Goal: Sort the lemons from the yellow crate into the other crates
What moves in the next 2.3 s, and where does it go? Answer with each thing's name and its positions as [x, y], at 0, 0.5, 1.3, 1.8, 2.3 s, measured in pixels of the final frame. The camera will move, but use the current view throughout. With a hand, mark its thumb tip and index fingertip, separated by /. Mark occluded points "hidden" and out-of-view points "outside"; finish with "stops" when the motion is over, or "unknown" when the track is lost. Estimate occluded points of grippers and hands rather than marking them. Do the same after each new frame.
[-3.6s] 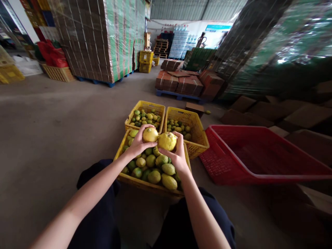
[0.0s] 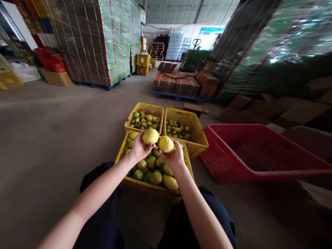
smooth yellow lemon: [150, 136] [151, 137] [145, 145] [145, 154] [147, 149]
large bumpy yellow lemon: [165, 144] [165, 145] [169, 155] [172, 166] [171, 162]
left hand: [145, 132]/[155, 132] [145, 134]/[155, 134] [145, 132]/[147, 136] [150, 140]/[147, 146] [150, 136]/[149, 141]
right hand: [169, 140]/[162, 138] [168, 141]/[161, 139] [172, 141]/[166, 140] [168, 143]/[166, 150] [169, 143]/[165, 147]

